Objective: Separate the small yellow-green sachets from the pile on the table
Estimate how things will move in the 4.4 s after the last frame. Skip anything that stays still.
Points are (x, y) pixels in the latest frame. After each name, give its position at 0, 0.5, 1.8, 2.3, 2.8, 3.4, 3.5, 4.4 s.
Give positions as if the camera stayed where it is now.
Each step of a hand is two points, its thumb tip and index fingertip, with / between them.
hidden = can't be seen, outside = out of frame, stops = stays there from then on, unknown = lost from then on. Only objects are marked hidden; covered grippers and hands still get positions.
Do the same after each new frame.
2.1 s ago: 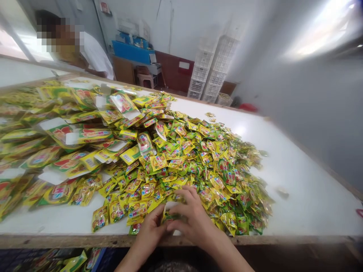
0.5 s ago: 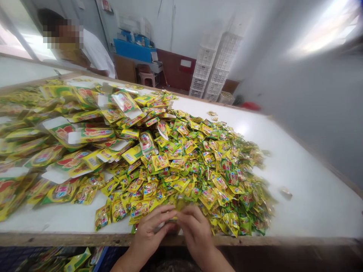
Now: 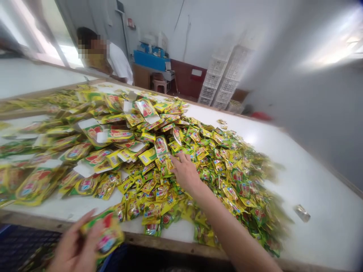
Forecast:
yellow-green watermelon carton: hidden hidden (165, 193) (185, 200) (184, 206) (180, 219) stops
bunch of small yellow-green sachets: hidden (166, 170) (184, 175) (195, 187) (189, 195) hidden hidden hidden
right hand: (175, 168)/(170, 159) (159, 169)/(170, 168) (180, 178)/(181, 170) (193, 189)/(192, 183) (194, 204)/(190, 195) (186, 211)/(186, 214) (187, 209)/(186, 213) (183, 218)/(182, 217)

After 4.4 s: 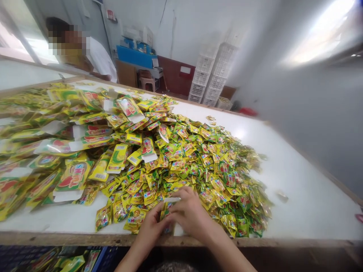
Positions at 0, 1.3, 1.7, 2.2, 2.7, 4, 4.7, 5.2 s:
bunch of small yellow-green sachets: hidden hidden hidden hidden (179, 200) (168, 223) (144, 216) (142, 222)
left hand: (176, 213)/(177, 202) (169, 206)/(172, 199) (170, 218)/(174, 212) unknown
right hand: (171, 214)/(169, 213) (174, 206)/(174, 205) (177, 216)/(174, 213) (181, 176)/(188, 162) (175, 199)/(179, 193) (164, 225)/(168, 231) (136, 222)/(145, 215) (146, 223)/(152, 222)

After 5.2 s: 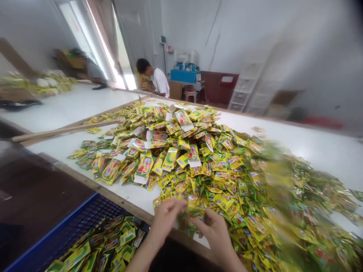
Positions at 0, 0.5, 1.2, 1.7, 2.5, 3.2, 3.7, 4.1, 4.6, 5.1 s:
yellow-green watermelon carton: (144, 168) (171, 187) (220, 224) (212, 222) (202, 233) (201, 225) (198, 222) (199, 222) (187, 215) hidden
bunch of small yellow-green sachets: (190, 218) (206, 225) (241, 216) (226, 215) hidden hidden hidden hidden hidden hidden
right hand: (193, 219)/(198, 222) (211, 226)/(213, 227) (238, 217)/(235, 209) (228, 221)/(230, 227) (214, 228)/(212, 231) (214, 222)/(211, 218) (206, 214)/(203, 210) (207, 214)/(205, 210) (223, 211)/(219, 200) (229, 208)/(222, 202)

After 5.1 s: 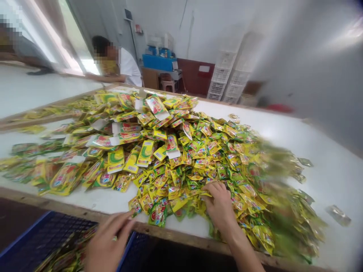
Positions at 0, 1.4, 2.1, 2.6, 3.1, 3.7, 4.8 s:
yellow-green watermelon carton: (132, 159) (135, 161) (191, 202) (184, 213) stops
bunch of small yellow-green sachets: (204, 194) (184, 208) (201, 197) hidden hidden hidden hidden
right hand: (209, 194)/(202, 190) (192, 219)/(187, 216) (205, 200)/(205, 206) (190, 206)/(188, 209) (191, 202)/(189, 201) (187, 197)/(189, 198) (193, 207)/(188, 204)

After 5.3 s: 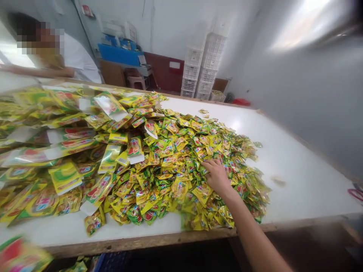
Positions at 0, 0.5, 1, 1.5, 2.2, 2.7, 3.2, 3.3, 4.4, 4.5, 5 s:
yellow-green watermelon carton: (99, 191) (99, 191) (93, 190) (146, 213) (164, 219) (162, 222) (163, 218) (163, 218) (166, 223) (164, 220) (164, 218)
bunch of small yellow-green sachets: hidden (176, 194) (174, 200) (180, 194) (169, 204) (162, 207) hidden hidden hidden hidden hidden
right hand: (211, 171)/(203, 162) (178, 189)/(177, 186) (181, 204)/(180, 204) (179, 195)/(181, 192) (174, 207)/(166, 204) (171, 208)/(165, 208) (165, 215)/(167, 217) (162, 227)/(165, 221) (169, 218)/(170, 214) (168, 212)/(167, 211) (166, 202)/(167, 201)

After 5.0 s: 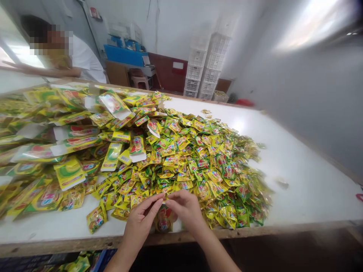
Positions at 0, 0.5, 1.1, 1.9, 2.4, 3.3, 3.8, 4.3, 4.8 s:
yellow-green watermelon carton: (137, 147) (137, 147) (137, 147) (137, 147) (137, 147) (137, 147) (137, 150) (177, 198) (172, 207)
bunch of small yellow-green sachets: hidden hidden hidden hidden (204, 163) (197, 195) (194, 201) (186, 183) (180, 195)
left hand: (161, 202)/(164, 196) (162, 197)/(166, 192) (164, 203)/(165, 197) (164, 215)/(168, 204) unknown
right hand: (167, 201)/(167, 201) (170, 201)/(162, 195) (170, 203)/(167, 200) (172, 213)/(166, 209) (204, 165)/(204, 159) (201, 194)/(198, 197) (206, 209)/(199, 209) (187, 187)/(187, 183) (181, 198)/(175, 193)

